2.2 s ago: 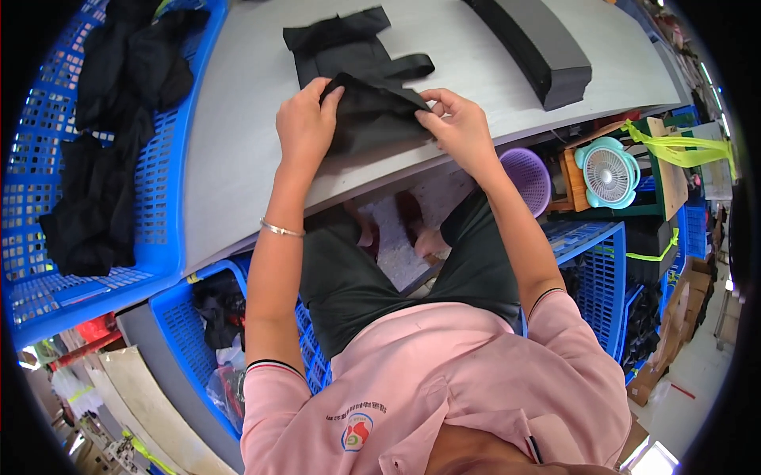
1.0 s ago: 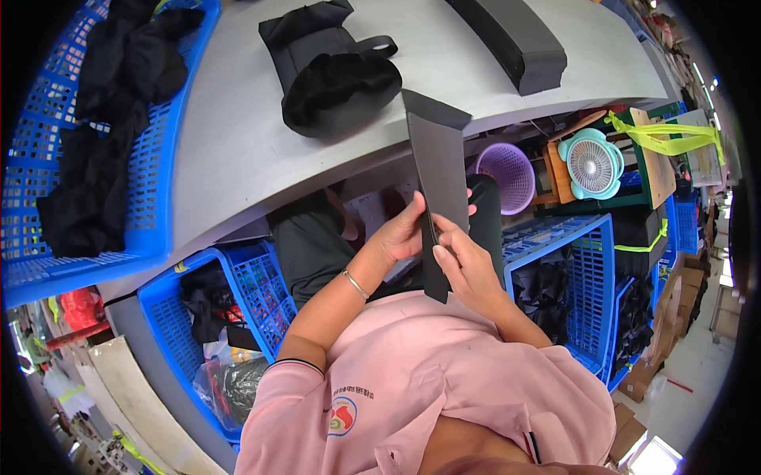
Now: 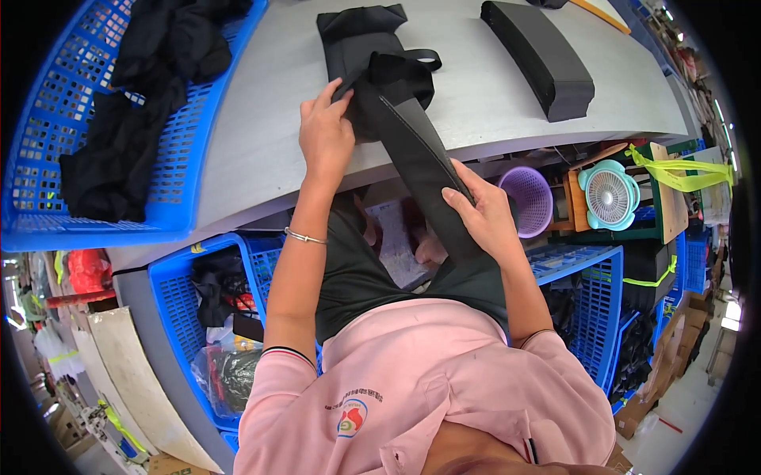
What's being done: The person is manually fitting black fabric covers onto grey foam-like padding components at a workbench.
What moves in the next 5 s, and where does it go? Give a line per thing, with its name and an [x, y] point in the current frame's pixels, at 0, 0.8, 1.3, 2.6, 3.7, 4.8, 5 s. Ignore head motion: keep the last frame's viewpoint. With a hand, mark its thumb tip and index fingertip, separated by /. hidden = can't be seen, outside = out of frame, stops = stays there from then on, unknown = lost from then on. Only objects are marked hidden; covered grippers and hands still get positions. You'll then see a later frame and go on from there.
black fabric cover with loop: [371, 64] [387, 89] [441, 112] [446, 130] [412, 115] [423, 96] [417, 94]
left hand: [342, 117]/[352, 95] [411, 194]/[444, 177] [398, 212]/[398, 161] [439, 203]/[447, 167] [380, 197]/[388, 186] [379, 165]/[366, 155] [372, 143]/[361, 134]
right hand: [450, 193]/[450, 160] [421, 183]/[424, 169] [460, 146]/[457, 126] [473, 152]/[450, 143] [410, 179]/[408, 163] [398, 141]/[404, 131] [391, 146]/[400, 138]

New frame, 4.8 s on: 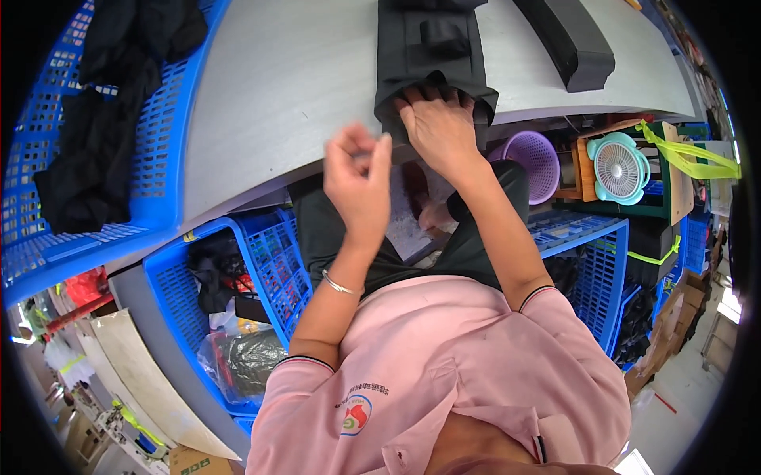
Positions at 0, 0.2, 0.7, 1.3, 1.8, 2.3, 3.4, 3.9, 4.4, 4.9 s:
black fabric cover with loop: [428, 57] [423, 55] [406, 38] [402, 66] [411, 128] [424, 181] [560, 278] hidden hidden hidden
black fabric cover with loop: hidden hidden hidden hidden hidden hidden hidden [158, 33] [231, 1] [449, 90]
left hand: [383, 136]/[367, 125] [373, 111]/[359, 102] [462, 107]/[479, 88] [410, 125]/[406, 99] [369, 134]/[380, 121] [384, 186]/[381, 161] [392, 172]/[391, 156] [204, 80]/[193, 72] [229, 31]/[218, 23] [406, 162]/[384, 132]
right hand: [401, 108]/[407, 95] [393, 113]/[403, 103] [381, 123]/[386, 88] [388, 149]/[390, 139] [475, 195]/[480, 176] [458, 194]/[451, 175] [578, 293]/[583, 293] [534, 191]/[546, 168] [427, 175]/[437, 144] [441, 105]/[448, 80]

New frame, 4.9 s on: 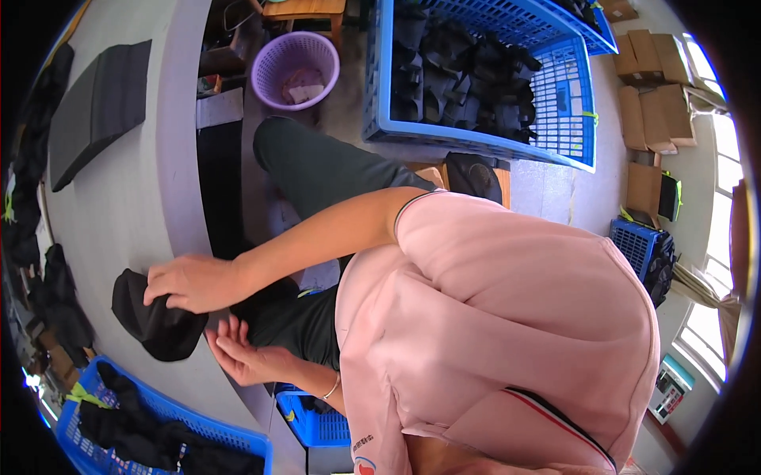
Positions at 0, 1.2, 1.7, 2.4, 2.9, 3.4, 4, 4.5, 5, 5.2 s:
black fabric cover with loop: [157, 316] [186, 321] [200, 286] [184, 329] [223, 343] [260, 347] [283, 317] [275, 368] [242, 344] [226, 351]
left hand: [217, 335]/[201, 330] [288, 302]/[272, 300] [220, 336]/[164, 350] [167, 340]/[164, 337] [203, 310]/[196, 318] [191, 339]/[200, 319] [155, 286]/[163, 251] [210, 355]/[195, 341] [242, 356]/[220, 325] [242, 368]/[218, 333]
right hand: [171, 308]/[151, 305] [219, 302]/[206, 304] [220, 288]/[204, 287] [231, 339]/[219, 329] [212, 288]/[176, 276] [201, 311]/[209, 307] [287, 304]/[285, 302] [264, 334]/[259, 328] [166, 292]/[167, 290] [205, 321]/[161, 305]

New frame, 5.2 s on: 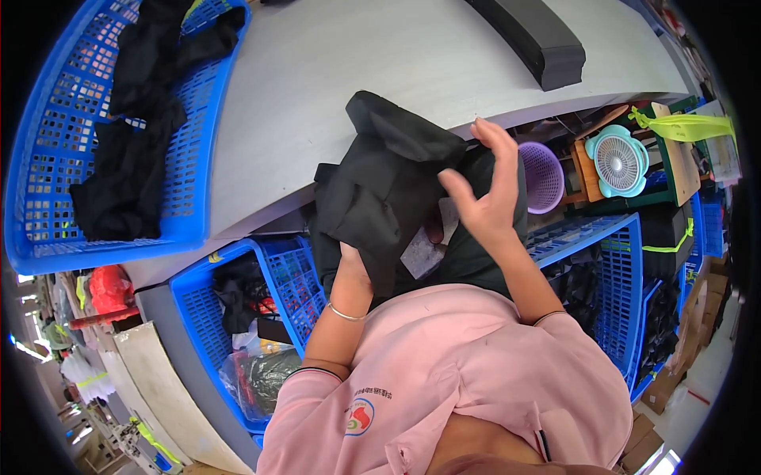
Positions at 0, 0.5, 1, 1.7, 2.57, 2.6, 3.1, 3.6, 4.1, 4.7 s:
black fabric cover with loop: [383, 184] [396, 183] [404, 193] [398, 66] [419, 80] [418, 79] [405, 66] [397, 63] [386, 61] [381, 62]
grey foam padding sheet: [542, 24] [542, 24] [542, 24] [542, 24] [542, 24] [542, 24] [542, 24] [542, 24] [542, 24] [525, 18]
left hand: [356, 204]/[386, 170] [377, 198]/[405, 168] [385, 203]/[404, 174] [370, 149]/[375, 136] [363, 90]/[396, 77] [372, 93]/[401, 80] [386, 107]/[354, 87] [375, 98]/[372, 67] [373, 85]/[374, 68] [448, 132]/[444, 111]
right hand: [448, 166]/[479, 126] [443, 146]/[441, 138] [448, 165]/[441, 153] [489, 43]/[488, 35] [474, 102]/[449, 91] [466, 103]/[447, 93] [453, 97]/[461, 85] [452, 101]/[457, 75] [472, 61]/[482, 47] [528, 53]/[533, 58]

